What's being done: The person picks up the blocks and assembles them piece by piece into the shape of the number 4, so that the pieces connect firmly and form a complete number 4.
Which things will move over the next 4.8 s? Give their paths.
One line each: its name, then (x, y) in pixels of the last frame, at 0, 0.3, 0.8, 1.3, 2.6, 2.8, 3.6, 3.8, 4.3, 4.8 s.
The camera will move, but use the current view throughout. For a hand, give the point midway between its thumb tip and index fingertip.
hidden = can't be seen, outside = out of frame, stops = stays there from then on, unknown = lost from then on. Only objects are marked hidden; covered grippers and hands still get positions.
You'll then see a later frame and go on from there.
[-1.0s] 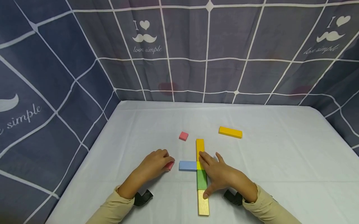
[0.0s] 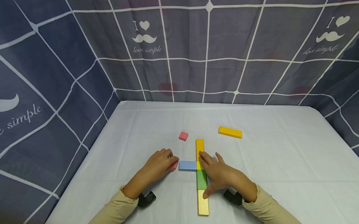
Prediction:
long yellow block: (230, 132) (230, 132) (230, 132) (230, 132) (202, 127) (197, 129) (179, 139) (179, 140) (178, 144) (178, 147)
small pink square block: (183, 136) (183, 136) (183, 136) hidden hidden (185, 138) hidden hidden hidden (166, 141)
left hand: (174, 167) (175, 166) (175, 164) (199, 135) (192, 134) (188, 138) (171, 148) (170, 149) (171, 153) (172, 157)

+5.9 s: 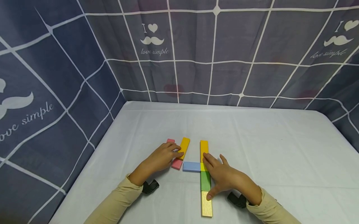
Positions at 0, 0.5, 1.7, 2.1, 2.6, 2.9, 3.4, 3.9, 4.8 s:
small pink square block: (171, 141) hidden (181, 136) (187, 134) stops
left hand: (177, 158) (175, 152) (178, 136) (186, 134) (189, 137) (189, 139) (190, 139) (190, 139) (186, 140)

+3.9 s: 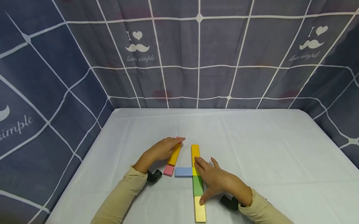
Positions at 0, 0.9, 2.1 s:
left hand: (181, 145) (177, 146) (168, 160)

